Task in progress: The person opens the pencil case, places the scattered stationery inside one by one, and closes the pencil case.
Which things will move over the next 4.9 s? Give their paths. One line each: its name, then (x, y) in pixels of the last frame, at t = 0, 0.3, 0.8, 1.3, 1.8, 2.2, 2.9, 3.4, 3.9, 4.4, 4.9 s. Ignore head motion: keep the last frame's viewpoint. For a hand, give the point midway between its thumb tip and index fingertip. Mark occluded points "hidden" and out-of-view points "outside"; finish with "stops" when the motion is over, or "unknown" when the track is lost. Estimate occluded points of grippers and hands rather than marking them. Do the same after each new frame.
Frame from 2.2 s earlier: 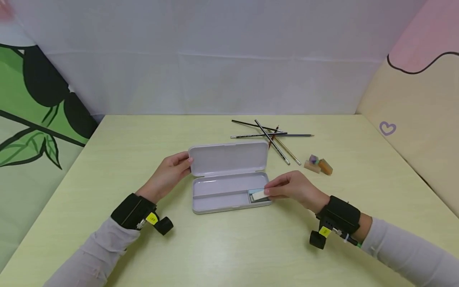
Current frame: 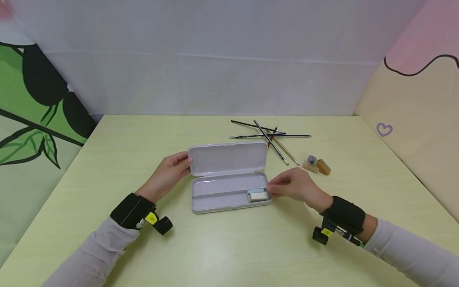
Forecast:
orange and grey eraser: (323, 167) (323, 167) (323, 167) (323, 167) (323, 167) (323, 167) (321, 161) (302, 154) (270, 161) (246, 177) (221, 184)
right hand: (262, 188) (259, 191) (262, 188) (290, 176) (317, 163) (319, 165) (314, 162) (296, 155) (266, 164) (242, 177) (215, 185)

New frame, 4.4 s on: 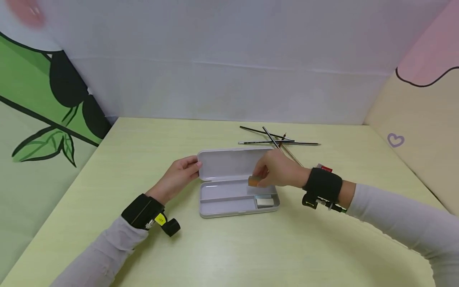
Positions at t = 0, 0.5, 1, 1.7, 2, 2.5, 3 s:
orange and grey eraser: (254, 181) (229, 187) (220, 194) (209, 202) (209, 202) (209, 202) (213, 201)
right hand: (249, 181) (223, 189) unknown

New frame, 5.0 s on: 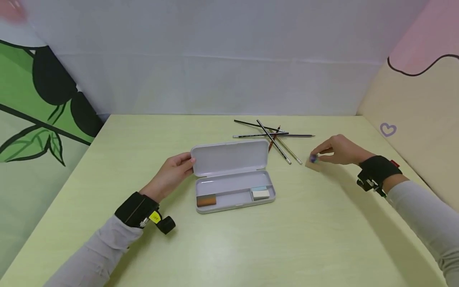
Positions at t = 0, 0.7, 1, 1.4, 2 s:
purple and green eraser: (314, 159) (313, 158) (311, 155) (297, 154) (276, 162)
right hand: (308, 158) (306, 158) (302, 156) (289, 156) (271, 163)

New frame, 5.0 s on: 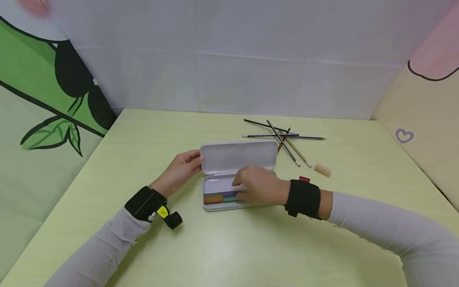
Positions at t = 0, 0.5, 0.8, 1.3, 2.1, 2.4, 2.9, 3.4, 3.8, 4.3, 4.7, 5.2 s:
beige eraser: (323, 170) (322, 166) (321, 164) (320, 161) (308, 160) (297, 161) (276, 170) (257, 184) (252, 189) stops
right hand: (230, 192) (282, 166) (301, 159) (309, 161) (299, 160) (288, 162) (269, 173) (248, 188) (245, 189) (243, 190) (242, 192) (244, 194)

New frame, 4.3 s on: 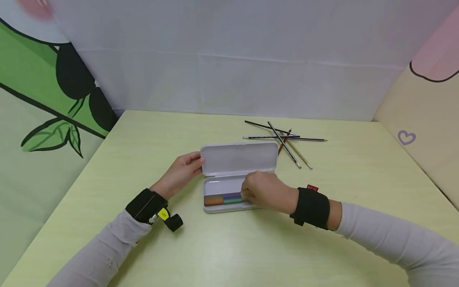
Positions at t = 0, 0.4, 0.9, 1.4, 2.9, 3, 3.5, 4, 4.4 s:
black striped pencil with white tip: (284, 144) (284, 144) (284, 144) hidden (283, 138) (284, 135) (265, 138) (244, 184) (243, 192)
right hand: (240, 197) (239, 199) (240, 201) (259, 153) (278, 142) (278, 139) (260, 144) (244, 184) (242, 185)

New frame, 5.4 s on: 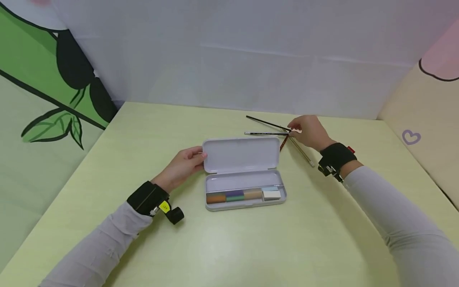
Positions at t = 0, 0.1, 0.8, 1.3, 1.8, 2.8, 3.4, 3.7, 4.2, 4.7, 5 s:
black pencil with white eraser tip: (273, 133) (273, 133) (276, 131) (270, 134) (244, 179) (245, 184) stops
right hand: (282, 131) (279, 133) (277, 132) (273, 139) (247, 177) (259, 146) (279, 125) (276, 127) (275, 129) (278, 125) (276, 130)

